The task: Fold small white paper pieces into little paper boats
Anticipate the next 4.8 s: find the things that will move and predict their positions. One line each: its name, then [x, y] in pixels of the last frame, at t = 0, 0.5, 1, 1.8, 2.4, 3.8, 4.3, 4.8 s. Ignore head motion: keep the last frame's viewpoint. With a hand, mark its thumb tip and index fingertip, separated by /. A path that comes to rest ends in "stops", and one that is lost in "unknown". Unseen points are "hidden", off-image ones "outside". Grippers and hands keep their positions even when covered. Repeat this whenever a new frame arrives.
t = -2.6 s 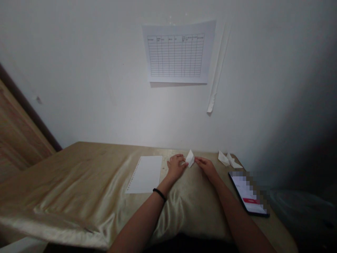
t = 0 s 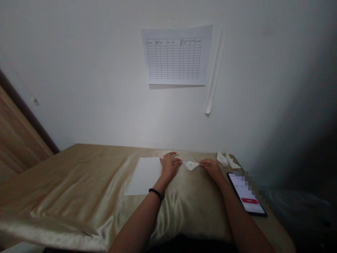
white paper boat: [192, 166] [191, 166] [201, 156] [213, 157] stops
white sheet of paper with punched holes: [144, 176] [144, 176] [144, 176] [144, 176] [144, 174] [190, 181] stops
left hand: [181, 163]/[181, 162] [180, 162]/[181, 162] [182, 163]/[181, 159] [179, 163]/[179, 161] [166, 162]/[165, 161] [187, 171]/[188, 166] [187, 173]/[189, 165] [185, 173]/[180, 162]
right hand: [200, 164]/[199, 163] [199, 167]/[198, 167] [210, 160]/[209, 161] [218, 161]/[219, 163] [214, 159]/[213, 158] [193, 172]/[190, 167] [192, 173]/[190, 164] [194, 172]/[199, 163]

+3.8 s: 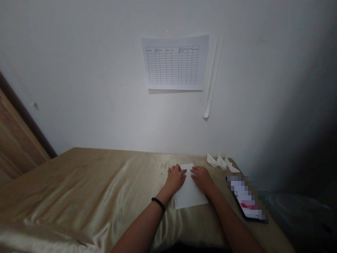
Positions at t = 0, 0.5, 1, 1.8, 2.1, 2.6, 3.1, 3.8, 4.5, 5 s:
white sheet of paper with punched holes: [189, 186] [189, 186] [189, 185] [189, 185] [189, 185] [190, 186] [190, 183] [188, 172] stops
left hand: [185, 176]/[187, 170] [186, 177]/[188, 169] [183, 178]/[178, 167] [187, 185]/[187, 174] [187, 189]/[187, 178] [183, 211]/[188, 186] [183, 202]/[187, 183] [182, 177]/[182, 169] [181, 176]/[182, 174] [180, 178]/[183, 170]
right hand: [192, 176]/[189, 171] [191, 178]/[189, 169] [193, 177]/[198, 167] [192, 183]/[188, 174] [194, 182]/[189, 174] [199, 179]/[195, 177] [196, 180]/[193, 179] [201, 176]/[200, 180] [200, 179]/[199, 171] [199, 178]/[197, 176]

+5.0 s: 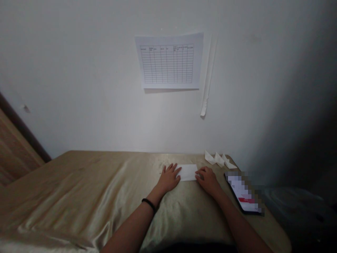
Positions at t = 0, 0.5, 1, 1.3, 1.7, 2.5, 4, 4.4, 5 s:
white sheet of paper with punched holes: [187, 172] [188, 176] [188, 176] [188, 178] [188, 174] [193, 174] [193, 176] stops
left hand: [179, 177]/[181, 168] [184, 181]/[182, 173] [183, 180]/[179, 172] [178, 176]/[178, 174] [177, 170]/[179, 169] [181, 172]/[181, 168] [185, 164]/[185, 164] stops
right hand: [197, 175]/[196, 174] [198, 174]/[200, 172] [198, 175]/[200, 174] [198, 175]/[199, 173] [199, 170]/[200, 171] [201, 165]/[200, 163] [199, 167]/[199, 165] [201, 165]/[200, 164] [204, 164]/[203, 166]

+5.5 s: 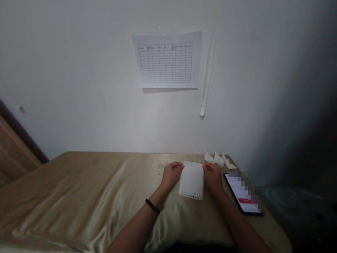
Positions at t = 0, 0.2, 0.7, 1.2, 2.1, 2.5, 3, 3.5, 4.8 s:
white sheet of paper with punched holes: [192, 180] [190, 182] [189, 186] [188, 187] [188, 187] [188, 187] [188, 186] [192, 177] [186, 178]
left hand: [183, 166]/[184, 167] [182, 169]/[183, 170] [180, 175]/[182, 174] [182, 178]/[183, 176] [181, 181]/[183, 175] [181, 181]/[183, 175] [182, 183]/[184, 174] [181, 179]/[179, 171] [183, 180]/[180, 170]
right hand: [204, 165]/[202, 167] [202, 170]/[201, 171] [200, 174]/[197, 171] [199, 177]/[195, 177] [198, 197]/[195, 180] [198, 202]/[195, 180] [196, 202]/[195, 180] [200, 183]/[201, 183] [190, 175]/[186, 169]

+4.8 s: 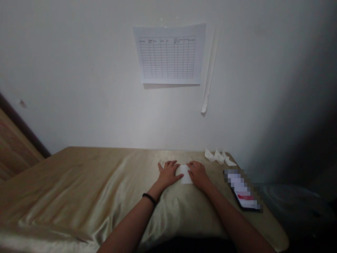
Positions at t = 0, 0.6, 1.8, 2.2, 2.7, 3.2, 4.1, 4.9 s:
white sheet of paper with punched holes: [186, 174] [190, 179] [190, 180] [190, 182] [190, 182] [190, 182] [187, 175] [190, 174]
left hand: [183, 176]/[180, 166] [180, 168]/[182, 167] [181, 168]/[182, 168] [182, 176]/[184, 172] [180, 187]/[184, 174] [179, 190]/[183, 174] [185, 189]/[182, 172] [185, 189]/[181, 172]
right hand: [190, 171]/[186, 165] [189, 166]/[188, 168] [188, 165]/[187, 168] [187, 168]/[186, 170] [188, 168]/[187, 169] [188, 170]/[186, 166] [193, 173]/[185, 171] [192, 182]/[195, 171]

